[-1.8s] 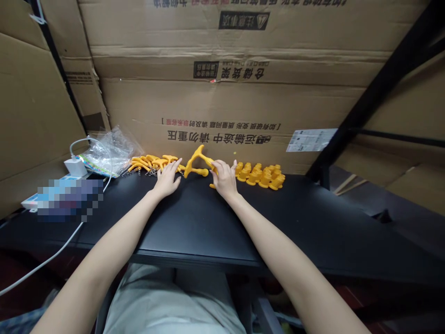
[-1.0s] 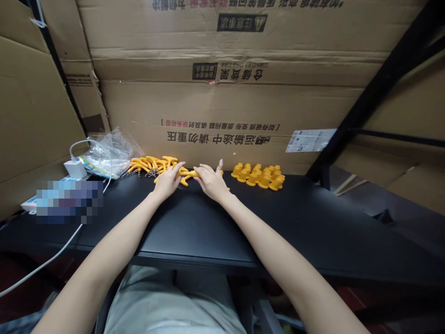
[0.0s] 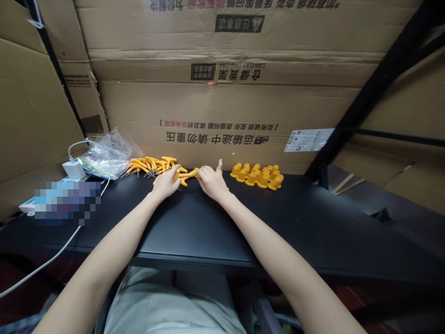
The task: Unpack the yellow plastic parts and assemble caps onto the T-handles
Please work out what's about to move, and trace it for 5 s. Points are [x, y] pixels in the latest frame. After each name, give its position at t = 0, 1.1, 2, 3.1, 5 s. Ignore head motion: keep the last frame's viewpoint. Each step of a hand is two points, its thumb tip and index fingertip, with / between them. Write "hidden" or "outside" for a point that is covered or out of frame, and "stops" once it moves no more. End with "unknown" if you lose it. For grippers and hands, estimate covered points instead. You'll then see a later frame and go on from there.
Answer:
yellow T-handle with metal screw: [181, 174] [162, 161] [163, 163] hidden hidden
left hand: [178, 178]/[180, 166] [166, 169]/[168, 159] [163, 168]/[165, 164] [182, 180]/[180, 165] [183, 180]/[185, 186]
right hand: [200, 176]/[196, 176] [248, 171]/[250, 167] [216, 175]/[215, 175] [199, 175]/[196, 174] [197, 171]/[189, 170]

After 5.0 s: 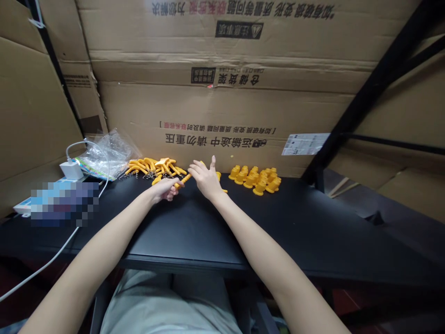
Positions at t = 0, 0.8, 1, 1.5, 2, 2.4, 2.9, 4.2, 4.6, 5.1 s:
yellow T-handle with metal screw: [175, 186] [168, 177] [168, 177] [168, 177] [168, 177] [166, 174] [166, 158] hidden hidden hidden
yellow plastic cap: [188, 176] [246, 186] [272, 194] [272, 192] [274, 188] [273, 186] [276, 183] [273, 190] stops
yellow T-handle with metal screw: [222, 191] [222, 191] [222, 191] [222, 191] [222, 191] [222, 191] [222, 191] [194, 172] [190, 177] [190, 180]
yellow plastic cap: [218, 176] [218, 176] [218, 176] [218, 176] [218, 176] [218, 176] [218, 176] [204, 177] [202, 178] [199, 180]
left hand: [182, 182]/[183, 188] [171, 174]/[169, 173] [171, 173]/[169, 173] [170, 174]/[170, 173] [170, 175]/[170, 173] [168, 170]/[167, 169] [168, 168]/[168, 154] [193, 178]/[188, 169] [186, 179]/[187, 170] [187, 184]/[186, 188]
right hand: [196, 173]/[187, 172] [239, 180]/[245, 184] [261, 188]/[270, 190] [274, 180]/[279, 180] [275, 184]/[269, 181] [274, 182]/[271, 179] [268, 178]/[282, 174] [202, 178]/[200, 179] [195, 178]/[191, 174] [201, 176]/[197, 178]

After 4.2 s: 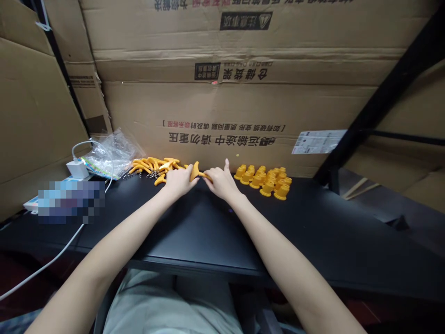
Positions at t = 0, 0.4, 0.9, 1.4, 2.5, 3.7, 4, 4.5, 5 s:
yellow T-handle with metal screw: [196, 172] [193, 177] stops
yellow plastic cap: [208, 177] [205, 178] [202, 179] hidden [204, 175] [251, 188] [250, 188] [251, 188] [219, 183]
left hand: [196, 178]/[191, 168] [189, 179]/[191, 170] [190, 184]/[189, 188] [186, 186]/[187, 182] [188, 179]/[187, 175] [177, 177]/[180, 173] [171, 172]/[176, 167] [168, 174]/[174, 171] [176, 178]/[181, 169]
right hand: [205, 178]/[203, 179] [198, 178]/[194, 174] [205, 176]/[201, 178] [201, 184]/[198, 183] [208, 173]/[204, 173] [243, 179]/[249, 174] [249, 173]/[255, 168] [250, 174]/[253, 173] [214, 188]/[218, 185]

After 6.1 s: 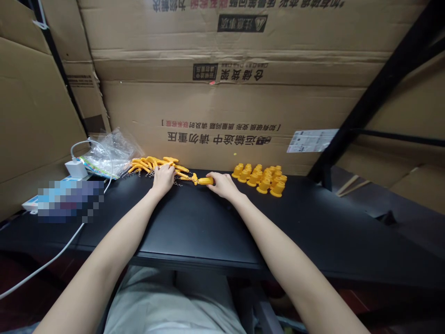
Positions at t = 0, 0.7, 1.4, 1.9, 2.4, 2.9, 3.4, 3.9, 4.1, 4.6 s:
yellow plastic cap: [205, 181] [206, 179] [205, 176] [205, 178] [202, 175] [201, 174] stops
yellow T-handle with metal screw: hidden [170, 166] [180, 174] stops
left hand: [175, 172]/[175, 174] [177, 171]/[177, 173] [184, 179]/[182, 170] [182, 181]/[186, 171] [180, 179]/[183, 173] [180, 177]/[183, 172] [181, 177]/[183, 171] [182, 177]/[185, 172] [182, 178]/[184, 172] [186, 176]/[183, 172]
right hand: [209, 185]/[206, 179] [207, 184]/[206, 179] [209, 180]/[206, 175] [209, 182]/[204, 176] [203, 179]/[205, 175] [206, 165]/[206, 180] [205, 171]/[204, 175] [207, 163]/[211, 179] [209, 162]/[207, 180] [204, 175]/[202, 167]

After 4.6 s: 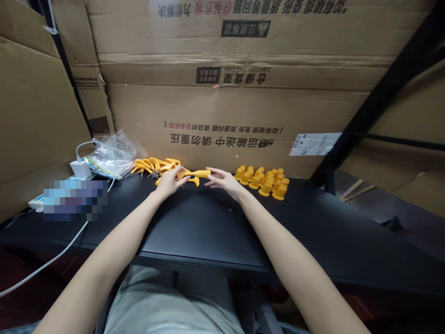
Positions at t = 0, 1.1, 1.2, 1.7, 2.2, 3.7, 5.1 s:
yellow plastic cap: [202, 173] [202, 175] [202, 175] [230, 175] [229, 178] stops
yellow T-handle with metal screw: [184, 173] [184, 175] [184, 175] [224, 171] stops
left hand: [188, 178]/[185, 173] [189, 178]/[186, 173] [189, 178]/[186, 173] [187, 179]/[188, 169] [187, 183]/[190, 174] [165, 181]/[170, 177] [177, 180]/[181, 175]
right hand: [206, 177]/[204, 168] [207, 173]/[203, 173] [207, 173]/[204, 173] [225, 178]/[226, 172] [226, 184]/[220, 181] unknown

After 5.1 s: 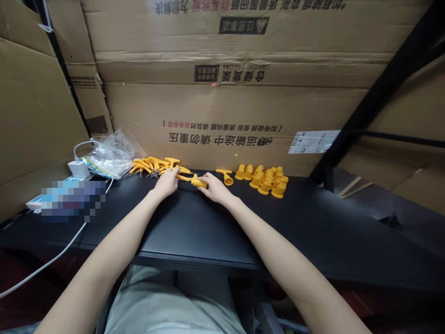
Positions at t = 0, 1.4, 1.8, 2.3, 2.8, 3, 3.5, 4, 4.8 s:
yellow plastic cap: [199, 183] [202, 174] [202, 175] [199, 173] [200, 174] [201, 175] [202, 176] [225, 172] [220, 179]
yellow T-handle with metal screw: [174, 169] [179, 175] [180, 174] [178, 173] [179, 174] [180, 174] [182, 175] [216, 164] [215, 170]
left hand: [176, 180]/[180, 175] [182, 179]/[184, 174] [182, 179]/[184, 173] [185, 177]/[181, 173] [185, 178]/[182, 173] [186, 178]/[183, 173] [188, 179]/[187, 170] [186, 183]/[190, 177] [176, 185]/[184, 182]
right hand: [199, 188]/[195, 182] [204, 178]/[206, 173] [206, 165]/[208, 182] [202, 178]/[202, 170] [203, 175]/[204, 175] [204, 169]/[206, 179] [207, 167]/[203, 176] [220, 173]/[223, 168] [238, 170]/[240, 162]

